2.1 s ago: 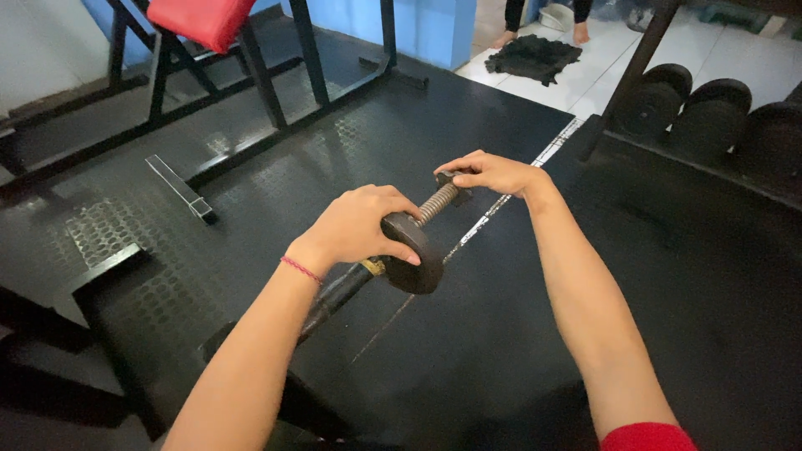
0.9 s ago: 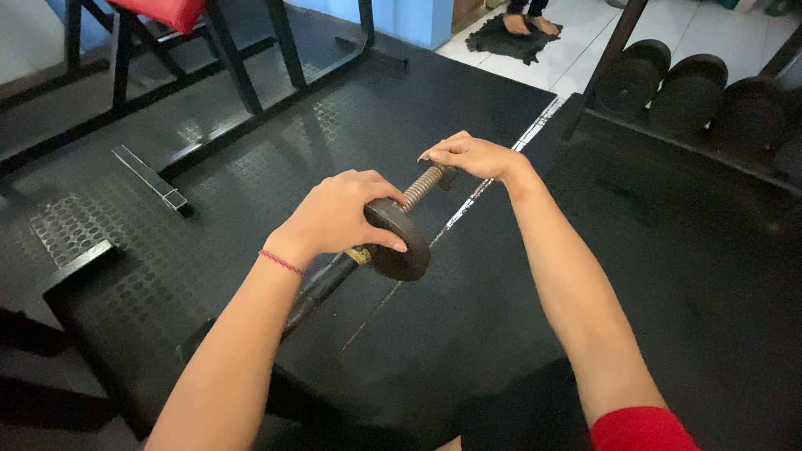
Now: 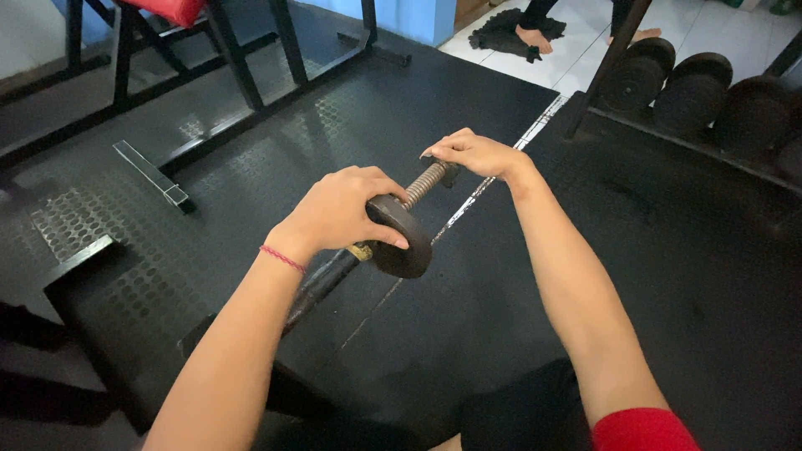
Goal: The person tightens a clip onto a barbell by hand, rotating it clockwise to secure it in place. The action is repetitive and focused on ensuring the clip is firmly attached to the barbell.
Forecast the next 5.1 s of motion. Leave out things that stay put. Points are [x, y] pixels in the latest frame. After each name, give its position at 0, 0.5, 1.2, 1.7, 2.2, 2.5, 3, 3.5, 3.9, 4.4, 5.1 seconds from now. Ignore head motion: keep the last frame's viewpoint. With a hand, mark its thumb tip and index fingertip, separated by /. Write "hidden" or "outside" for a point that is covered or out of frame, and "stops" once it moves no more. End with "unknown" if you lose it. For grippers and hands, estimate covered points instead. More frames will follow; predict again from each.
right hand: [428, 151]/[421, 154] [423, 153]/[417, 155] [440, 161]/[422, 150] [427, 156]/[418, 154] [420, 150]/[418, 156] [420, 148]/[417, 155] [440, 181]/[423, 150] [434, 173]/[421, 148] [425, 153]/[419, 155] [417, 146]/[416, 153] [427, 154]/[420, 151]

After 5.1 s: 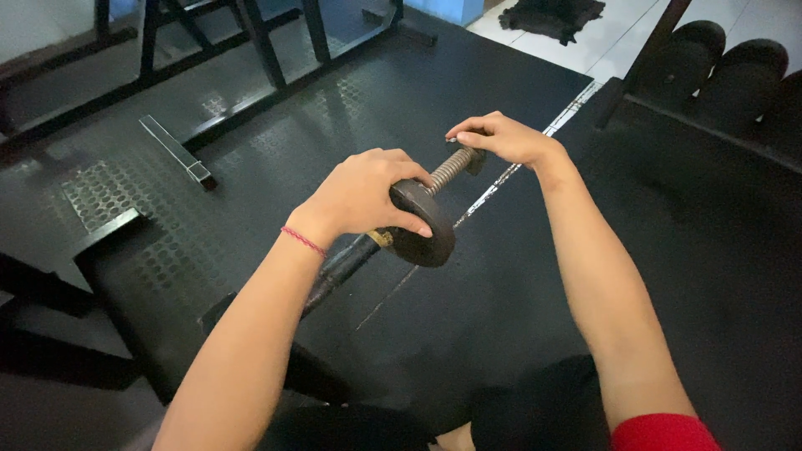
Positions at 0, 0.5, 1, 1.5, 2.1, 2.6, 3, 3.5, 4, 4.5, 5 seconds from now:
right hand: [452, 137]/[445, 134] [444, 128]/[444, 134] [445, 129]/[448, 139] [443, 132]/[449, 142] [446, 125]/[457, 122] [465, 146]/[454, 124] [466, 148]/[451, 125] [456, 128]/[445, 130] [445, 129]/[445, 132] [461, 136]/[450, 123] [470, 168]/[448, 125]

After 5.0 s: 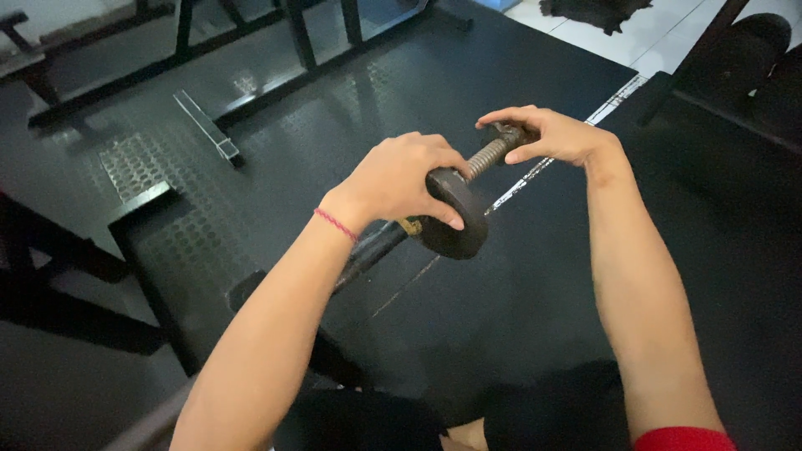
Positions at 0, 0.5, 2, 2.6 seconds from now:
right hand: [500, 167]/[480, 121] [491, 141]/[476, 120] [474, 132]/[481, 139] [477, 126]/[481, 141]

